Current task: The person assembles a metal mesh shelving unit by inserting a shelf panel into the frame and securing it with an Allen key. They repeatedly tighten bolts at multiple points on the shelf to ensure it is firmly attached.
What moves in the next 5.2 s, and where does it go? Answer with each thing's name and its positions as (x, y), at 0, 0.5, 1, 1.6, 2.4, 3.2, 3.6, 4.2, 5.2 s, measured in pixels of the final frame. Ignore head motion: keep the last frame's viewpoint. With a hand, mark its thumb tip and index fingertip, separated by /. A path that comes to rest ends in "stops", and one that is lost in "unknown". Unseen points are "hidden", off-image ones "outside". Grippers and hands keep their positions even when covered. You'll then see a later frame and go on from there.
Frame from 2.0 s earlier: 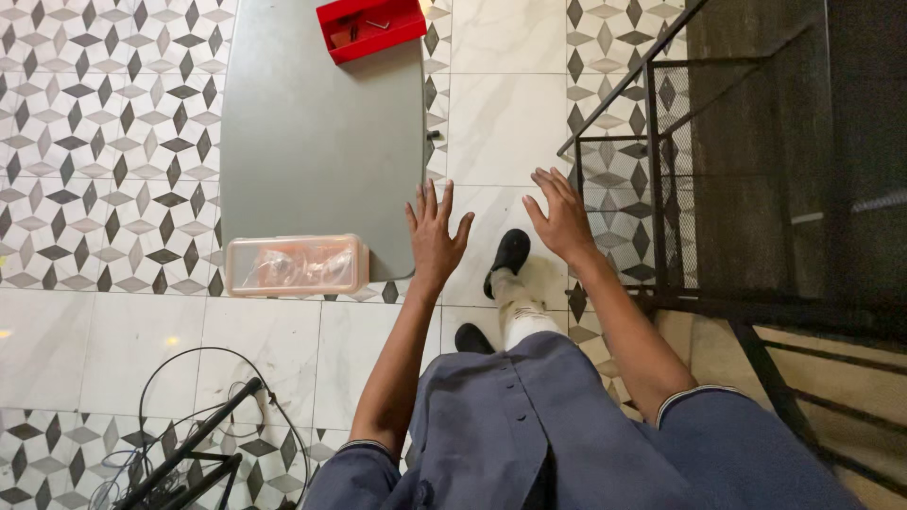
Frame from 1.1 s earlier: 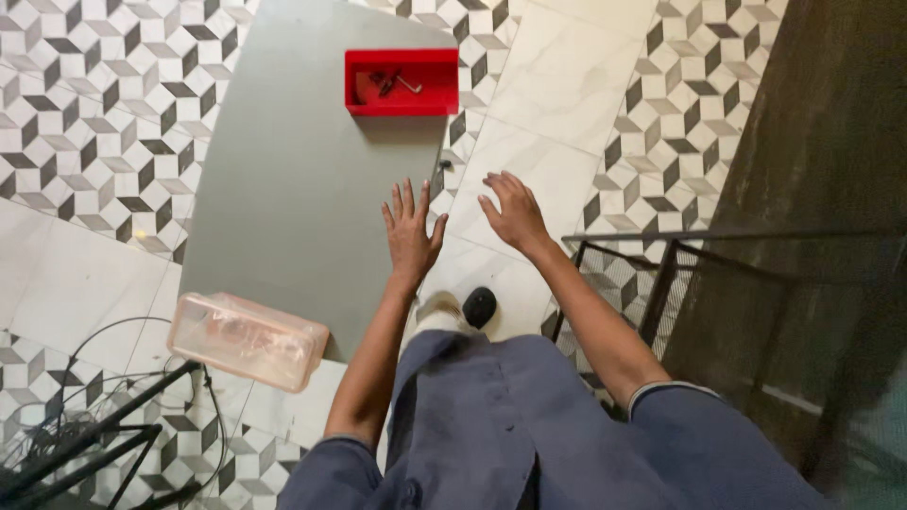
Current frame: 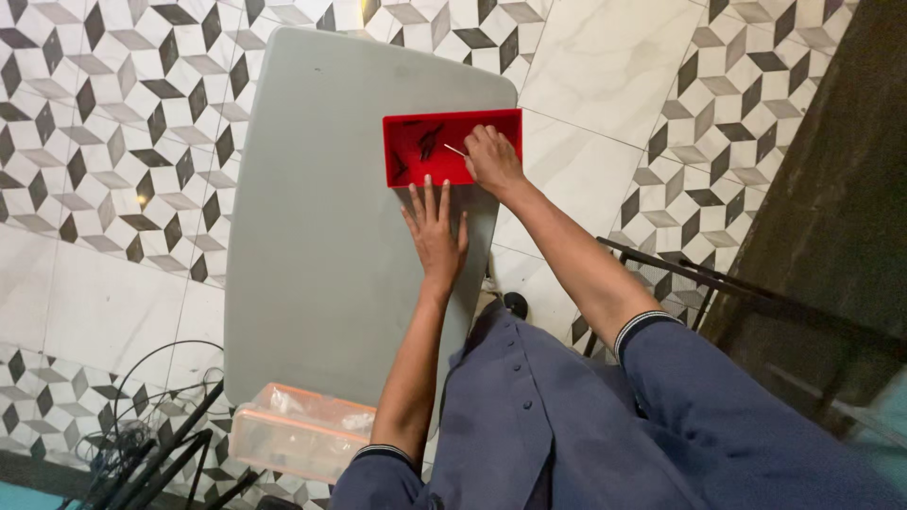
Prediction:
silver Allen key: (456, 150) (556, 210) (747, 432) outside (650, 457) (551, 273) (503, 183) hidden hidden
left hand: (463, 215)/(445, 181) (560, 224)/(566, 212) (765, 461)/(765, 449) outside (633, 445)/(638, 444) (469, 177)/(453, 158) (685, 174)/(701, 136) outside outside
right hand: (468, 157)/(470, 148) (583, 226)/(581, 222) (771, 468)/(771, 458) outside (659, 439)/(658, 424) (611, 251)/(611, 241) (713, 194)/(715, 186) outside outside

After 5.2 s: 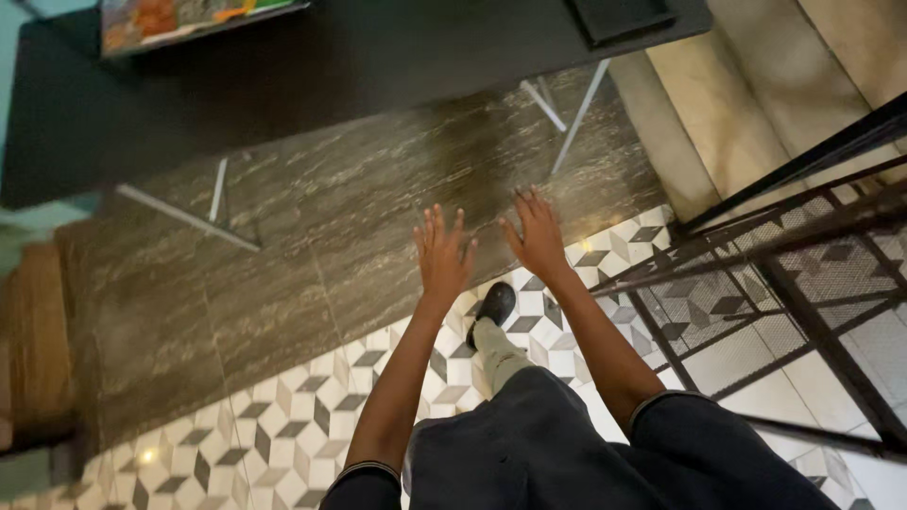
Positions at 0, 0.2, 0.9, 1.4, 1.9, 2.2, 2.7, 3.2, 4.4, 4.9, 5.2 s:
black mesh shelf panel: (621, 14) (621, 14) (621, 14) (621, 14) (585, 22) (594, 74) (665, 119) (710, 136) outside outside outside
left hand: (473, 242)/(459, 211) (496, 176)/(483, 142) (567, 49)/(570, 18) outside outside (589, 36)/(600, 28) (630, 79)/(617, 57) (661, 50)/(678, 63) outside outside outside
right hand: (503, 222)/(515, 194) (526, 151)/(540, 126) (586, 48)/(600, 34) (597, 6)/(609, 4) (605, 21)/(652, 23) (610, 84)/(617, 98) (676, 113)/(683, 126) (637, 116)/(647, 120) (662, 293)/(657, 285) (665, 310)/(660, 303) (669, 308)/(663, 301)

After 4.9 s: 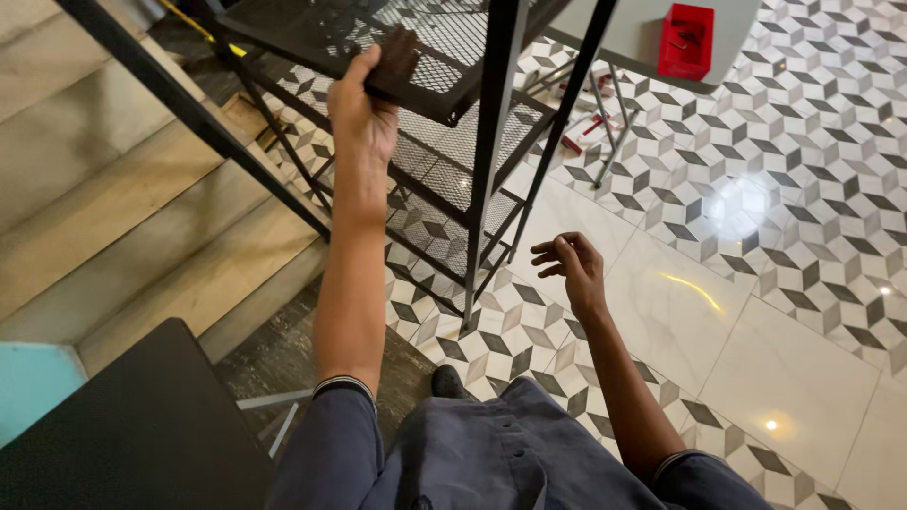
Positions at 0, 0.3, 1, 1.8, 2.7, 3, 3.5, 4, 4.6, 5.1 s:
black mesh shelf panel: (376, 42) (348, 41) (279, 223) (472, 391) (727, 281) (744, 228) (666, 154) (612, 144) (588, 151) (597, 133)
left hand: (367, 52)/(379, 53) (346, 67)/(359, 61) (401, 287)/(413, 279) (587, 459)/(548, 449) (806, 301)/(771, 285) (778, 238)/(780, 231) (662, 163)/(668, 157) (627, 128)/(633, 124) (618, 114)/(618, 112) (629, 96)/(628, 93)
right hand: (562, 239)/(552, 245) (561, 237)/(551, 244) (610, 260)/(600, 265) (696, 378)/(691, 335) outside outside/(901, 164) (798, 83)/(795, 72) (750, 39)/(752, 27) (707, 40)/(709, 36) (703, 35)/(706, 31)

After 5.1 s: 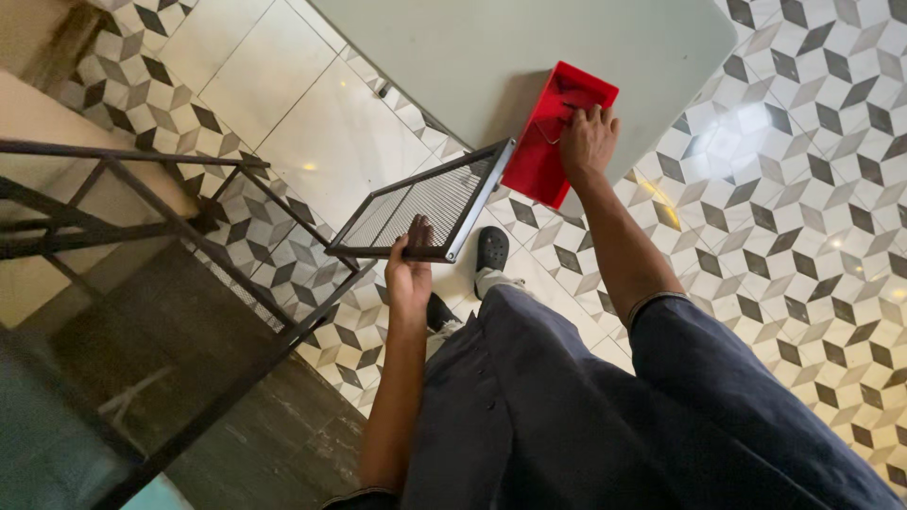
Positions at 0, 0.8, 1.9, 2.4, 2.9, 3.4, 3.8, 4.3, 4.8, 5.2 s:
black mesh shelf panel: (421, 208) (410, 335) outside outside outside outside outside outside outside outside
left hand: (404, 239)/(413, 224) (362, 373)/(377, 354) outside outside outside outside outside outside outside outside
right hand: (571, 123)/(576, 118) (508, 305)/(496, 306) outside outside outside outside outside outside outside outside

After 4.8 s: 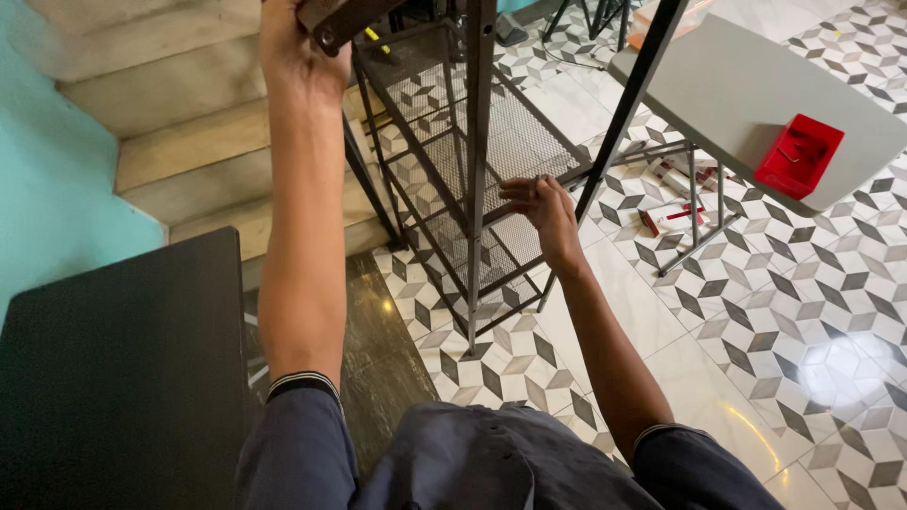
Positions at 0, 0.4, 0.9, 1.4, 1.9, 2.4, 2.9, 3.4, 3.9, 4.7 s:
black mesh shelf panel: (347, 14) outside outside outside outside outside outside outside outside outside
left hand: outside outside outside outside (480, 200)/(499, 175) (583, 20)/(588, 18) (587, 0)/(598, 5) outside outside outside
right hand: (544, 181)/(514, 187) (585, 171)/(562, 178) (732, 44)/(702, 51) outside outside outside outside outside outside outside

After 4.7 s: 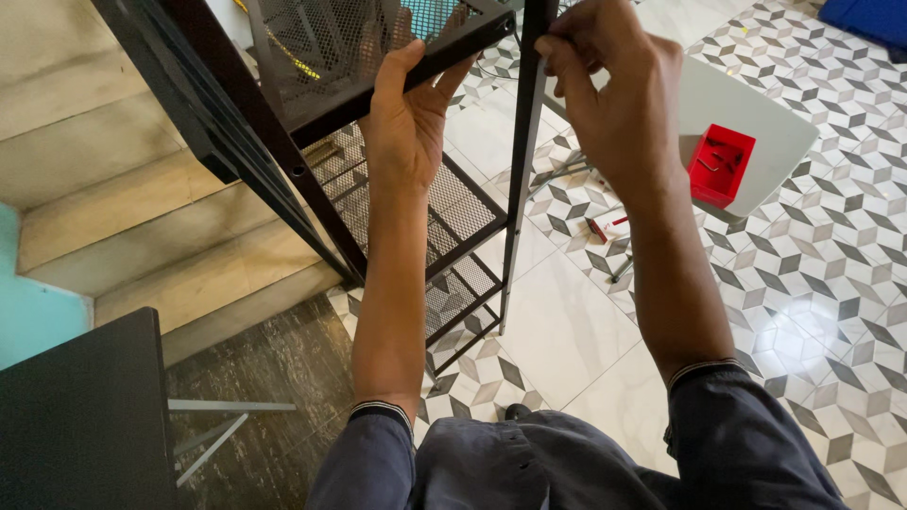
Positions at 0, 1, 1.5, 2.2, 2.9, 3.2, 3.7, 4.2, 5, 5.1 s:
left hand: (416, 49)/(420, 56) (419, 45)/(426, 42) (423, 41)/(437, 42) (429, 43)/(424, 32) (428, 52)/(429, 42) (432, 43)/(437, 22) (433, 34)/(444, 45) (430, 46)/(436, 39) (439, 47)/(455, 43) (440, 46)/(456, 43)
right hand: (556, 40)/(565, 36) (548, 31)/(555, 20) (554, 31)/(558, 20) (546, 31)/(555, 39) (557, 44)/(565, 72) (546, 36)/(567, 69) (550, 37)/(564, 69) (549, 36)/(562, 73) (544, 60)/(564, 60) (546, 61)/(556, 60)

